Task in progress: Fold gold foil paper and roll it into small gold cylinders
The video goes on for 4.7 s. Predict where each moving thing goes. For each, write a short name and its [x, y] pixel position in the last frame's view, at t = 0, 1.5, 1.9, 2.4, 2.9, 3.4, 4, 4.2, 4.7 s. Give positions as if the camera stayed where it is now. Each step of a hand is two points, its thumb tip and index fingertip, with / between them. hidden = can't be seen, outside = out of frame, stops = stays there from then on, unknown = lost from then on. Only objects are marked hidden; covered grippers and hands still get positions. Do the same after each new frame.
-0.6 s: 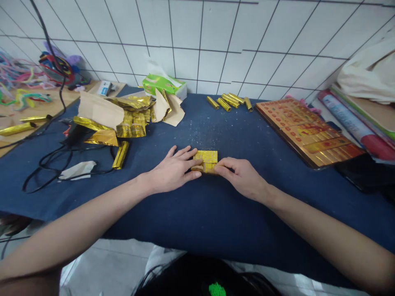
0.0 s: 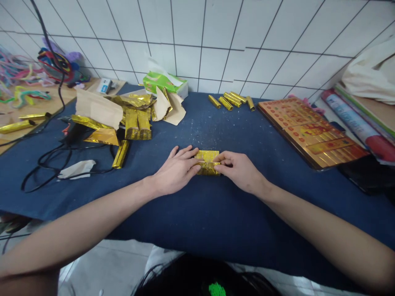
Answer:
left hand: [199, 166]/[204, 162] [201, 179]/[205, 180] [197, 171]/[199, 172] [198, 170]/[199, 169] [197, 167]/[199, 165] [199, 168]/[200, 161] [198, 168]/[198, 166] [198, 170]/[196, 173] [211, 208]/[208, 176]
right hand: [215, 166]/[214, 166] [218, 180]/[215, 180] [218, 171]/[224, 180] [218, 169]/[224, 175] [219, 166]/[223, 176] [220, 169]/[222, 175] [222, 176]/[214, 174] [218, 182]/[212, 176] [211, 191]/[210, 173]

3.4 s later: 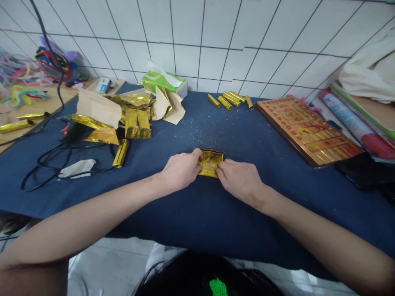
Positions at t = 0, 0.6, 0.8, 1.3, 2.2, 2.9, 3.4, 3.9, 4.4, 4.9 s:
folded gold foil paper: [211, 164] [210, 163] [210, 163] [210, 163] [211, 169] [205, 169] stops
left hand: [198, 166]/[199, 160] [198, 166]/[198, 165] [198, 169]/[196, 172] [211, 206]/[207, 175] [207, 195]/[208, 173] [207, 198]/[207, 172] [210, 209]/[212, 172] [211, 210]/[217, 175] stops
right hand: [219, 167]/[221, 174] [221, 174]/[213, 173] [218, 180]/[212, 174] [211, 189]/[210, 171] [230, 162]/[217, 152] [210, 187]/[207, 163] unknown

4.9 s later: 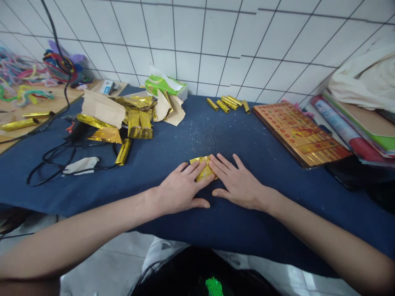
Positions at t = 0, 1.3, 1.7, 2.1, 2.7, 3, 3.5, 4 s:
left hand: [209, 206]/[216, 175] [209, 206]/[215, 175] [209, 206]/[215, 176] [208, 204]/[213, 178] [224, 215]/[220, 175] [224, 215]/[221, 176] [221, 213]/[221, 179] [220, 213]/[221, 179]
right hand: [212, 192]/[208, 163] [208, 153]/[212, 134] [205, 154]/[209, 133] [198, 153]/[202, 136] unknown

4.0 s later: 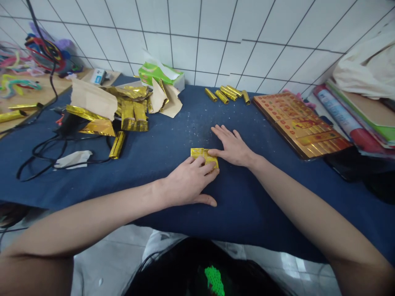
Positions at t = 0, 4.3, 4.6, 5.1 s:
left hand: [217, 205]/[219, 172] [217, 199]/[218, 171] [217, 208]/[214, 174] [214, 214]/[212, 176]
right hand: [208, 152]/[211, 129] [251, 159]/[234, 134] [213, 171]/[200, 160] [209, 182]/[203, 155]

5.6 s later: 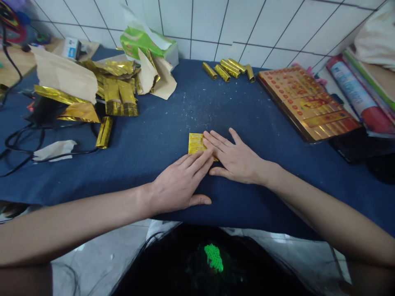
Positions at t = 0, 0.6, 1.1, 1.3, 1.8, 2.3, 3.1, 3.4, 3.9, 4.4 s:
left hand: [212, 203]/[213, 161] [212, 204]/[212, 163] [213, 206]/[214, 162] [212, 206]/[212, 163] [212, 205]/[213, 162] [212, 203]/[213, 162] [198, 167]/[203, 160] [198, 159]/[198, 160] [194, 162]/[201, 159] [198, 169]/[204, 161]
right hand: [207, 173]/[201, 141] [209, 173]/[202, 141] [210, 184]/[199, 144] [203, 168]/[195, 140] [221, 188]/[211, 153] [206, 172]/[199, 141] [218, 162]/[212, 160] [219, 159]/[216, 161] [214, 165]/[205, 156] [211, 167]/[203, 149]

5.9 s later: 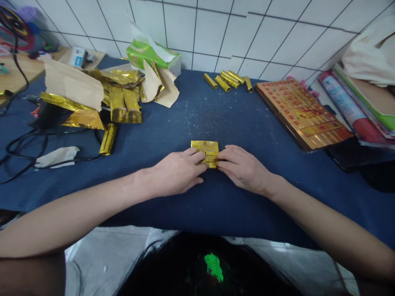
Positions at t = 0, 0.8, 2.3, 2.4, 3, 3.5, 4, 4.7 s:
left hand: [202, 179]/[206, 170] [205, 168]/[205, 163] [197, 158]/[196, 159] [196, 159]/[195, 158] [198, 158]/[195, 156] [197, 168]/[200, 166] [200, 190]/[197, 170] [199, 190]/[193, 173]
right hand: [222, 167]/[215, 168] [217, 164]/[214, 166] [216, 160]/[214, 163] [216, 161]/[215, 164] [216, 167]/[217, 166] [215, 174]/[216, 168] [219, 177]/[215, 163] [212, 200]/[211, 169]

